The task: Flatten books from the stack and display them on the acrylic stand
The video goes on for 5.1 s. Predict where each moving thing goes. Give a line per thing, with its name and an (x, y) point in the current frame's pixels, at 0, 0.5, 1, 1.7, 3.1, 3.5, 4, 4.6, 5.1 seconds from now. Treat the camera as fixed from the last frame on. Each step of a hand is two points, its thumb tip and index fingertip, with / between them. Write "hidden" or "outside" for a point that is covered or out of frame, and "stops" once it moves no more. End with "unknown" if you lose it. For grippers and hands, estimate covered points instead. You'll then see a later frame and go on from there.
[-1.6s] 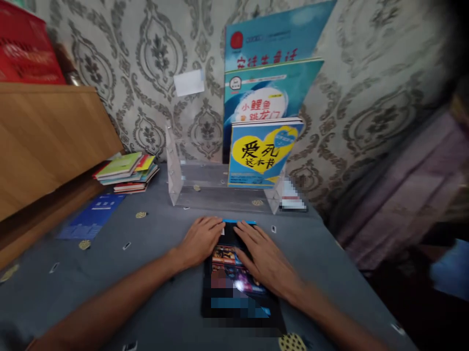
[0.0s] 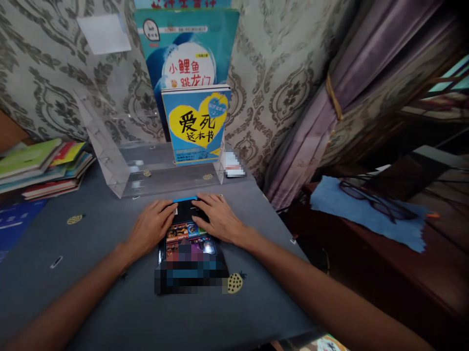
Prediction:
black book with blue stripes: (187, 241) (186, 239) (189, 240) (187, 242) (167, 239) (166, 241) (162, 241) (163, 234) (147, 236)
left hand: (173, 213)/(179, 206) (174, 210)/(179, 204) (173, 208)/(179, 202) (198, 206)/(196, 205) (195, 217)/(199, 210) (202, 233)/(201, 212) (204, 228)/(201, 220) (201, 228)/(201, 222) (187, 237)/(188, 238)
right hand: (193, 217)/(191, 203) (206, 202)/(198, 195) (213, 195)/(204, 189) (210, 198)/(203, 195) (210, 205)/(216, 216) (201, 205)/(209, 210) (207, 209)/(207, 213) (204, 226)/(199, 217) (186, 235)/(190, 236)

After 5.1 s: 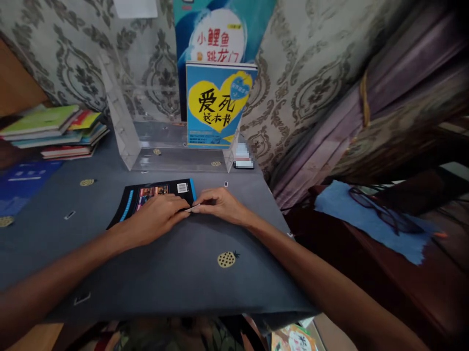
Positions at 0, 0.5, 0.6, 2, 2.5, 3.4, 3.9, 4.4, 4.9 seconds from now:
black book with blue stripes: (154, 204) (153, 204) (153, 204) (160, 197) (160, 205) (159, 204) (161, 207) (167, 202) (164, 204)
left hand: (191, 211)/(191, 213) (190, 214)/(188, 217) (190, 214)/(188, 217) (142, 208)/(143, 201) (166, 229)/(167, 214) (179, 227)/(182, 215) (181, 229)/(183, 216) (133, 207)/(146, 201) (134, 208)/(147, 202)
right hand: (190, 209)/(193, 211) (191, 205)/(197, 214) (191, 204)/(199, 215) (198, 208)/(200, 214) (194, 223)/(190, 225) (199, 225)/(192, 226) (200, 232)/(197, 229) (208, 210)/(206, 213) (150, 231)/(136, 232)

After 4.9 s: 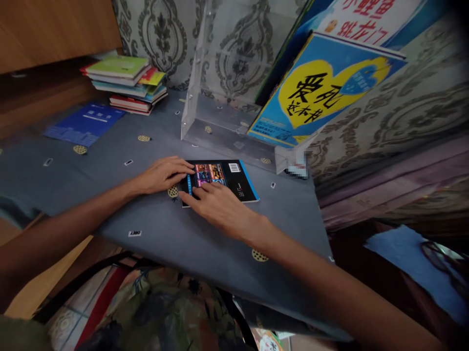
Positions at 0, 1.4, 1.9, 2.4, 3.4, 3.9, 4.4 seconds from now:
black book with blue stripes: (215, 181) (217, 180) (218, 184) (219, 191) (229, 198) stops
left hand: (187, 175)/(197, 174) (188, 190)/(200, 179) (186, 204)/(201, 185) (191, 189)/(195, 181) (220, 169)/(224, 168) (221, 168)/(224, 167) (224, 167)/(225, 168)
right hand: (198, 201)/(184, 197) (195, 201)/(188, 200) (193, 220)/(188, 211) (197, 228)/(208, 222) (218, 186)/(220, 177) (224, 182)/(233, 169) (251, 178)/(249, 168)

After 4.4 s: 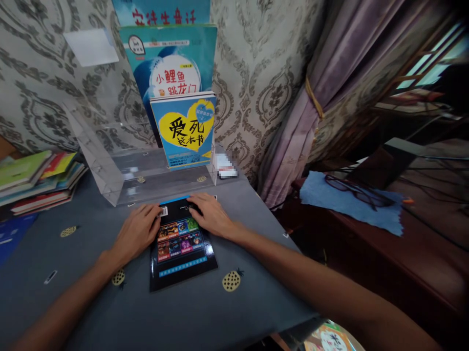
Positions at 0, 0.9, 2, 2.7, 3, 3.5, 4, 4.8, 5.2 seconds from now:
left hand: (160, 216)/(165, 213) (181, 204)/(194, 202) (185, 221)/(200, 215) (192, 253)/(210, 248) (195, 279)/(218, 273) (197, 286)/(218, 277) (192, 301)/(210, 280) (133, 327)/(158, 298) (135, 310)/(158, 289)
right hand: (190, 209)/(185, 200) (203, 203)/(190, 190) (213, 220)/(193, 209) (224, 249)/(198, 239) (230, 269)/(203, 258) (227, 277)/(202, 265) (227, 279)/(205, 273) (227, 278)/(206, 278) (228, 278)/(205, 277)

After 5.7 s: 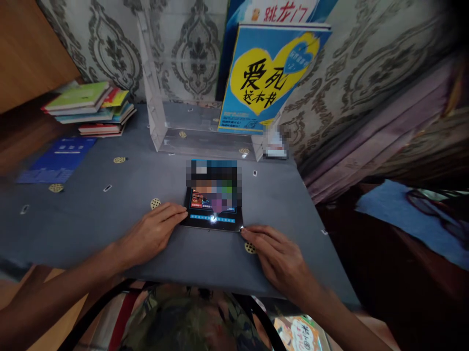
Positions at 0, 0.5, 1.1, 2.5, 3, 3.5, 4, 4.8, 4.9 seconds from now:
left hand: (174, 220)/(190, 216) (180, 188)/(194, 185) (185, 165)/(198, 164) (188, 167)/(199, 165) (189, 167)/(201, 165) (191, 165)/(201, 165) (219, 164)/(231, 166) (221, 164)/(239, 166) (222, 164)/(239, 166)
right hand: (258, 242)/(236, 234) (259, 242)/(238, 234) (260, 242)/(240, 233) (257, 236)/(234, 223) (253, 208)/(231, 190) (247, 180)/(231, 167) (246, 179)/(230, 165) (243, 176)/(230, 167) (243, 176)/(230, 167)

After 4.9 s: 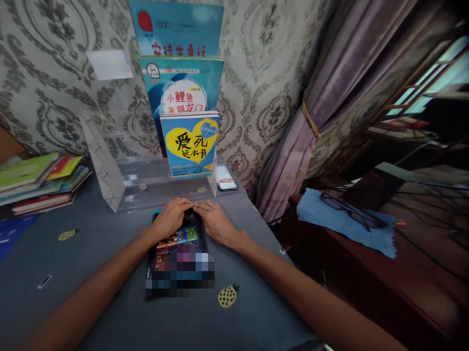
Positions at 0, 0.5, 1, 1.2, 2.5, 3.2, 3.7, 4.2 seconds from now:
black book with blue stripes: (177, 249) (177, 245) (177, 244) (177, 247) (201, 331) (187, 288) (197, 222) (196, 219)
left hand: (181, 211)/(198, 208) (170, 216)/(180, 209) (156, 229)/(164, 217) (154, 235)/(162, 221) (161, 323)/(166, 295) (151, 246)/(149, 228) (182, 232)/(186, 216) (182, 234)/(185, 215)
right hand: (203, 217)/(190, 211) (205, 218)/(190, 210) (206, 228)/(192, 219) (206, 237)/(192, 226) (227, 302)/(206, 289) (194, 256)/(193, 249) (220, 214)/(216, 215) (219, 215)/(217, 218)

